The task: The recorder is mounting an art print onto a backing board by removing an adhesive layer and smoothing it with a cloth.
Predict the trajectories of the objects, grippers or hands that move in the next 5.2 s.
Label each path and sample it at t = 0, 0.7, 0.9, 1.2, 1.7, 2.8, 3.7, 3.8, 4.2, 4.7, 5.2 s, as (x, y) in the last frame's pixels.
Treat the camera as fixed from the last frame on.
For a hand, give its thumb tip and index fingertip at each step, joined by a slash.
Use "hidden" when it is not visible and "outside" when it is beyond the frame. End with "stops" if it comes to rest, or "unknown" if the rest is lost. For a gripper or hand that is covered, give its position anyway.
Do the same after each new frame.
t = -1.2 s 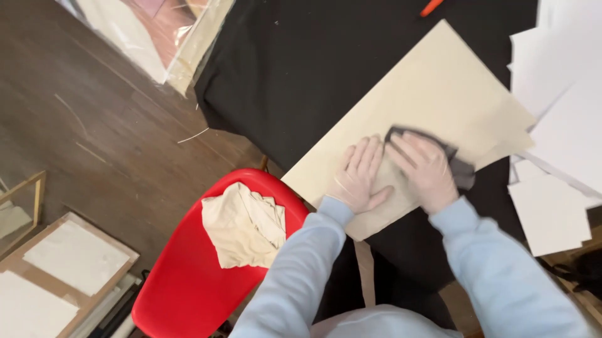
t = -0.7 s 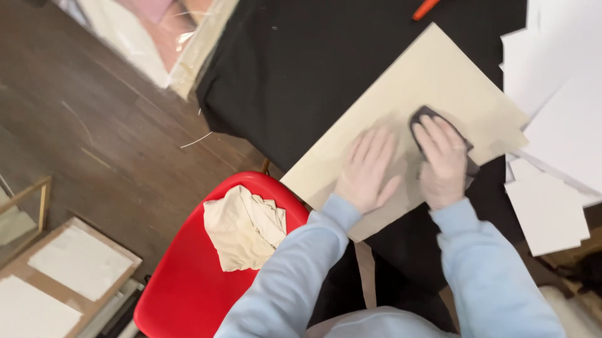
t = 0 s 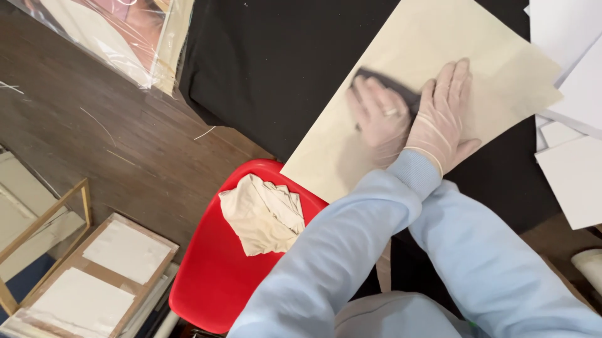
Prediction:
dark grey cloth: (388, 92) (394, 187) (398, 234) (406, 222) (462, 110) (443, 134) (470, 232) (499, 235) stops
cream paper sheets: (423, 89) (423, 89) (423, 89) (423, 89) (423, 89) (423, 89) (236, 62) (240, 61) (254, 80) stops
left hand: (480, 138)/(464, 73) (477, 157)/(475, 88) (471, 158)/(474, 92) (368, 166)/(348, 132) (383, 172)/(345, 131) (355, 168)/(319, 136) (149, 99)/(144, 69) (145, 87)/(128, 51) (317, 173)/(307, 146) (311, 155)/(309, 134) (306, 168)/(308, 154)
right hand: (359, 125)/(345, 102) (361, 210)/(363, 202) (354, 253)/(350, 238) (378, 246)/(361, 234) (446, 133)/(433, 117) (452, 139)/(438, 119) (441, 240)/(463, 222) (442, 240)/(458, 223) (405, 217)/(416, 193) (412, 208)/(417, 187) (425, 217)/(437, 194)

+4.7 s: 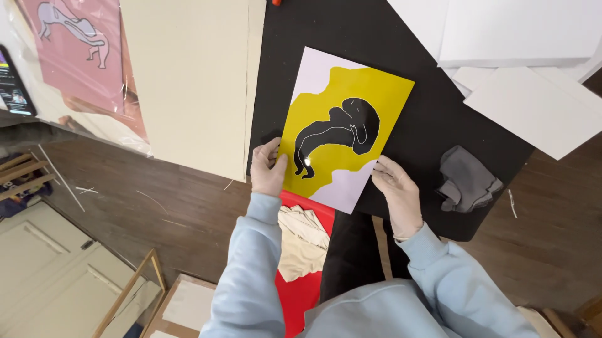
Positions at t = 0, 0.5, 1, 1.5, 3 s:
yellow art print with black figure: (340, 130) (342, 136) (336, 123) (327, 129) (321, 125)
left hand: (284, 156)/(278, 139) (280, 167)/(280, 156) (278, 172)/(278, 158) (272, 178)/(275, 164) (270, 188)/(267, 170)
right hand: (376, 177)/(378, 158) (380, 177)/(384, 154) (383, 154)/(384, 121) (379, 149)/(377, 116) (380, 154)/(376, 122)

